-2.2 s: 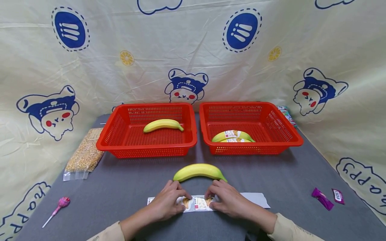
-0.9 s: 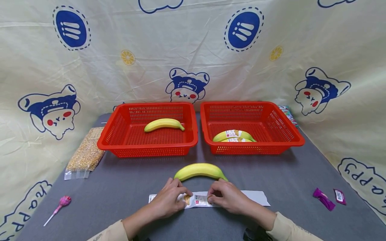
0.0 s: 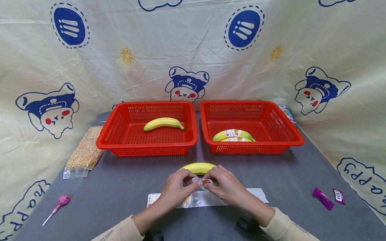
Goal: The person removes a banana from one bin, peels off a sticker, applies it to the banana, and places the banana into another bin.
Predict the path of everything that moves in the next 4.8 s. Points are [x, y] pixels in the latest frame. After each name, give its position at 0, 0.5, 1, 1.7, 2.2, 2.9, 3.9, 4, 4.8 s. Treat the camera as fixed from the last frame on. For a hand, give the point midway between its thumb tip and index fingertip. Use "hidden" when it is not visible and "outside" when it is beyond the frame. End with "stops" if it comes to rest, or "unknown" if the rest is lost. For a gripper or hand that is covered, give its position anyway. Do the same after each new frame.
white banana label sticker: [201, 182] [201, 177] [201, 165] [200, 167] stops
left hand: [206, 181] [205, 175] [202, 165] stops
right hand: [211, 183] [212, 177] [212, 166] [210, 166] [211, 165] [209, 167] [211, 171] [211, 171] [211, 166]

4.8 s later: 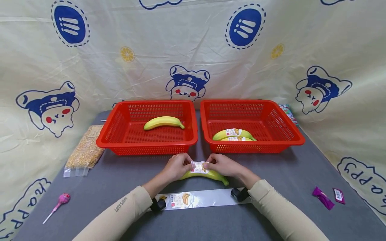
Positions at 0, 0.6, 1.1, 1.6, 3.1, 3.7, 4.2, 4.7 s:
left hand: [200, 164] [203, 168] [201, 168] [200, 168] [200, 170] [199, 169] [191, 172] [189, 172]

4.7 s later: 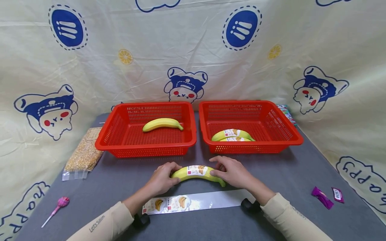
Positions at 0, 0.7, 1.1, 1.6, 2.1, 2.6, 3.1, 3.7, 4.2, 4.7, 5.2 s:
yellow banana: [197, 171] [198, 171] [198, 172] [200, 170] [219, 136] [234, 119] [238, 127] [237, 132] stops
white banana label sticker: [197, 170] [197, 170] [197, 170] [198, 168] [216, 135] [232, 117] [238, 125] [237, 130] stops
left hand: [189, 173] [188, 174] [188, 174] [190, 171] [205, 141] [222, 122] [230, 130] [230, 133] [237, 129] [224, 134] [187, 133]
right hand: [216, 167] [249, 149] [255, 144] [256, 143] [256, 143] [255, 143] [255, 143] [255, 143] [255, 144] [242, 151] [217, 150]

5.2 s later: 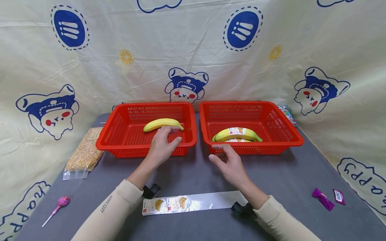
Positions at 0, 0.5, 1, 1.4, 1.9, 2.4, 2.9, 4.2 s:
yellow banana: [163, 123] [163, 123] [163, 123] [163, 123] [163, 123] [163, 123] [163, 120] [165, 106]
left hand: [187, 134] [170, 124] [163, 120] [163, 120] [161, 113] [160, 111] [161, 120] [160, 109]
right hand: [217, 151] [199, 142] [195, 136] [195, 137] stops

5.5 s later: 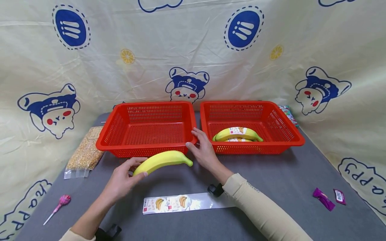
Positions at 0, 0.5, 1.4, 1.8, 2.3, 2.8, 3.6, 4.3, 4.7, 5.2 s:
yellow banana: [164, 159] [179, 168] [199, 169] stops
white banana label sticker: [179, 202] [179, 202] [179, 202] [179, 202] [179, 202] [179, 202] [178, 203] [177, 203] [177, 204] [189, 191]
left hand: [155, 165] [174, 172] [195, 167] [179, 176] [174, 198] [175, 203] [175, 203] [174, 202] [174, 202] [185, 191]
right hand: [196, 138] [196, 137] [196, 138] [197, 160] [189, 195] [189, 199] [190, 195] [189, 199] [190, 200] [198, 188]

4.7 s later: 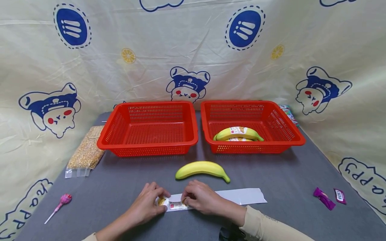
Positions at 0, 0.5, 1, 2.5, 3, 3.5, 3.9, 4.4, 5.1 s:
white banana label sticker: [178, 204] [190, 191] [192, 187] [203, 165] stops
left hand: [175, 201] [186, 190] [195, 186] [203, 164] [203, 164] [203, 163] [202, 165] stops
right hand: [191, 199] [199, 188] [203, 185] [215, 166] [215, 166] [215, 164] [213, 164] [212, 167] [213, 168]

